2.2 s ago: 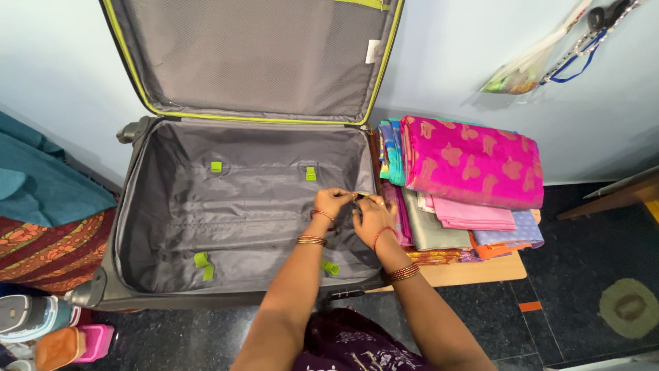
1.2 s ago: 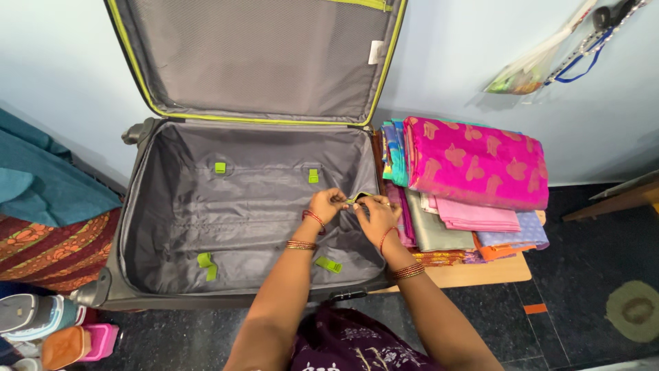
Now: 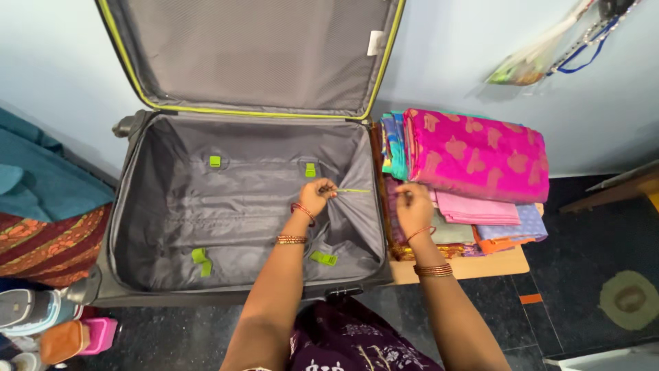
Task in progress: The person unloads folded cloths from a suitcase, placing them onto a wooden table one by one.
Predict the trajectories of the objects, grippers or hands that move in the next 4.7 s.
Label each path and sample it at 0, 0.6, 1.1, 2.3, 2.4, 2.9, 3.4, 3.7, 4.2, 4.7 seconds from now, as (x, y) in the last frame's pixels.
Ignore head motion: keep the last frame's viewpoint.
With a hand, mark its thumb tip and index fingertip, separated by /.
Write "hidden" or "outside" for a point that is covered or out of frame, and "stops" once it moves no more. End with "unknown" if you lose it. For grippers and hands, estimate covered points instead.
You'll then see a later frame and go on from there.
left hand: (336, 192)/(335, 188) (336, 190)/(336, 186) (341, 197)/(339, 195) (341, 191)/(340, 194) (340, 191)/(339, 194) (342, 199)/(341, 193) (338, 200)/(332, 189) (336, 197)/(331, 189) (332, 204)/(331, 194) (166, 197)/(149, 181)
right hand: (403, 193)/(400, 188) (351, 192)/(358, 188) (354, 200)/(358, 189) (349, 200)/(350, 199) (348, 200)/(349, 199) (351, 203)/(351, 204) (356, 199)/(342, 195) (353, 200)/(340, 199) (354, 203)/(346, 201) (353, 218)/(352, 207)

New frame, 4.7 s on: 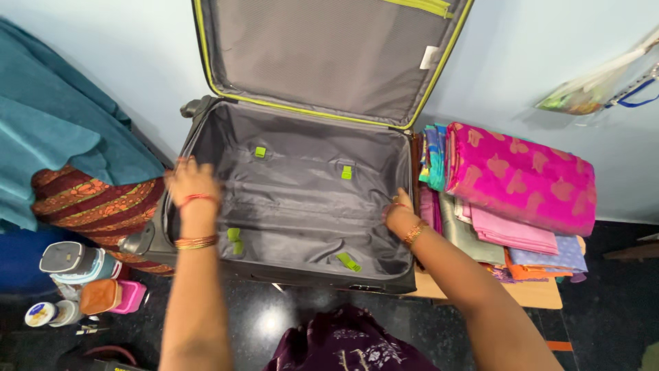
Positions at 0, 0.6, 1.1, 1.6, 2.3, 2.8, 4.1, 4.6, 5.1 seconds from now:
left hand: (218, 181)/(206, 164) (193, 206)/(194, 178) (195, 204)/(194, 177) (196, 205)/(193, 179) (192, 200)/(189, 185) (193, 203)/(188, 185) (196, 205)/(191, 190) (195, 204)/(191, 189) (202, 209)/(192, 191)
right hand: (387, 224)/(387, 213) (353, 209)/(371, 186) (315, 239)/(319, 215) (376, 205)/(379, 192) (368, 214)/(376, 192) (377, 205)/(390, 201) (351, 208)/(370, 205) (309, 239)/(316, 222) (311, 224)/(322, 212)

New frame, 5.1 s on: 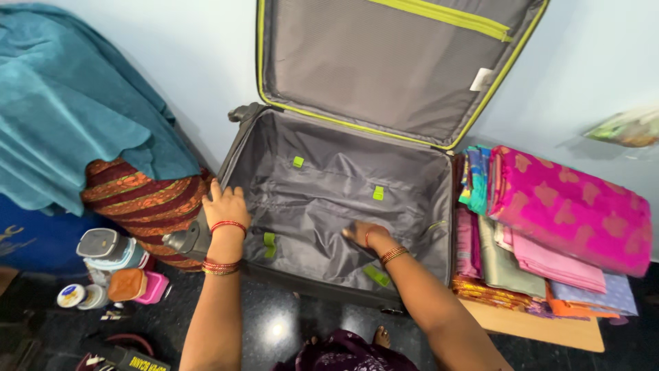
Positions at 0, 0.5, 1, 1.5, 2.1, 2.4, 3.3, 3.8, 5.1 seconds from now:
magenta saree with gold motifs: (570, 208) (570, 208) (570, 208) (570, 208) (570, 208) (570, 208) (570, 208) (570, 208) (604, 212)
left hand: (243, 209)/(236, 191) (244, 207)/(237, 193) (243, 202)/(238, 193) (245, 201)/(241, 192) (245, 201)/(240, 192) (244, 202)/(240, 193) (245, 203)/(239, 193) (285, 242)/(280, 228) (295, 247)/(286, 239)
right hand: (342, 234)/(353, 223) (362, 244)/(375, 235) (348, 289)/(350, 265) (332, 264)/(336, 265) (281, 253)/(271, 235) (326, 217)/(322, 197) (391, 250)/(398, 236) (407, 280)/(412, 275) (567, 195)/(587, 193)

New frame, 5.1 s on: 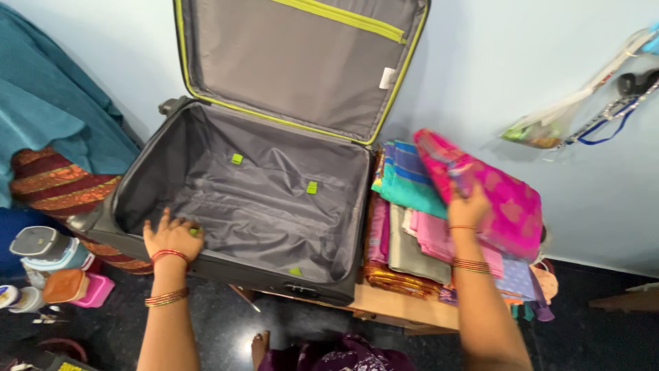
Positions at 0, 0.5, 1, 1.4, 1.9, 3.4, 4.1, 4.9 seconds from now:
magenta saree with gold motifs: (484, 194) (465, 93) (258, 170) (269, 197) (250, 205) (239, 205) (220, 200) (222, 202)
left hand: (198, 229)/(194, 223) (213, 222)/(208, 206) (243, 213)/(241, 175) (214, 170)/(218, 162) (259, 219)/(253, 205) (190, 191)/(184, 192) (176, 191)/(176, 191) (181, 193)/(174, 192)
right hand: (452, 179)/(469, 176) (495, 108)/(528, 92) (280, 151)/(280, 145) (325, 171)/(322, 176) (303, 205)/(309, 206) (264, 217)/(278, 200) (248, 236)/(247, 211) (300, 246)/(308, 234)

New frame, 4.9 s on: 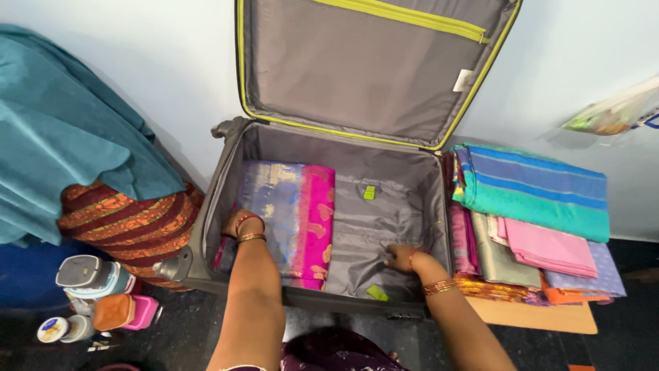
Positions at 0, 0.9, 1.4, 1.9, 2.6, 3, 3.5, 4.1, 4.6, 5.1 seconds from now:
magenta saree with gold motifs: (285, 222) (307, 222) (335, 239) (339, 230) (340, 238) (291, 227) stops
teal saree with blue and gold border: (531, 191) (531, 191) (531, 191) (531, 191) (531, 191) (531, 191) (567, 163) (438, 187) (346, 228) (372, 221)
left hand: (249, 218)/(240, 218) (360, 217)/(358, 213) (288, 206)/(280, 203) (254, 219)/(243, 221) (310, 211)/(294, 208) (322, 230)/(306, 230) (330, 221)/(324, 219) (410, 208)/(403, 171) (346, 217)/(351, 205) (359, 209)/(345, 214)
right hand: (382, 263)/(384, 248) (404, 205)/(387, 215) (408, 238)/(424, 209) (419, 234)/(420, 215) (418, 218)/(426, 209) (479, 209)/(502, 182) (564, 161)/(577, 157) (527, 131)/(516, 123) (377, 207)/(371, 210) (395, 211)/(392, 207)

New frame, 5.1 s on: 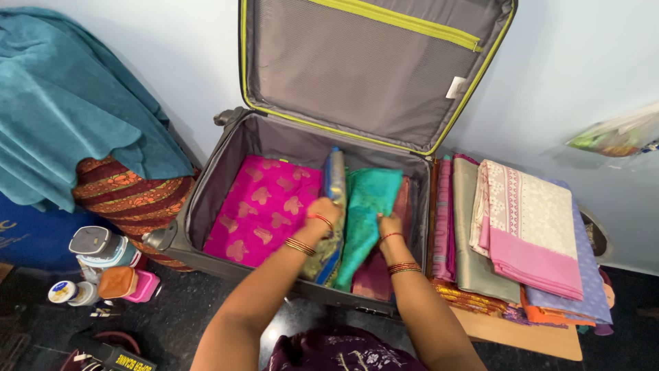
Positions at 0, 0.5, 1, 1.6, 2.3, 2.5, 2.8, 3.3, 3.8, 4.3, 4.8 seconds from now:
teal saree with blue and gold border: (355, 218) (339, 227) (336, 225) (339, 221) (325, 223) (315, 223) (315, 221) (320, 223) (317, 220) (321, 224) (321, 224)
cream and light pink folded saree: (528, 227) (528, 227) (528, 227) (528, 227) (528, 227) (528, 227) (528, 227) (528, 227) (528, 227) (528, 227) (548, 223)
left hand: (341, 204)/(329, 208) (303, 210)/(284, 198) (343, 241)/(315, 206) (345, 235)/(317, 204) (255, 191)/(245, 187) (234, 200)/(216, 187) (236, 206)/(217, 192) (246, 194)/(236, 186) (272, 217)/(266, 209) (307, 220)/(301, 207) (291, 217)/(283, 207)
right hand: (378, 210)/(376, 206) (388, 223)/(403, 218) (387, 228)/(407, 219) (391, 226)/(410, 220) (398, 222)/(406, 214) (398, 223)/(407, 219) (403, 221)/(410, 222) (409, 219)/(421, 207) (395, 220)/(397, 211) (493, 261)/(508, 222) (537, 235)/(538, 222)

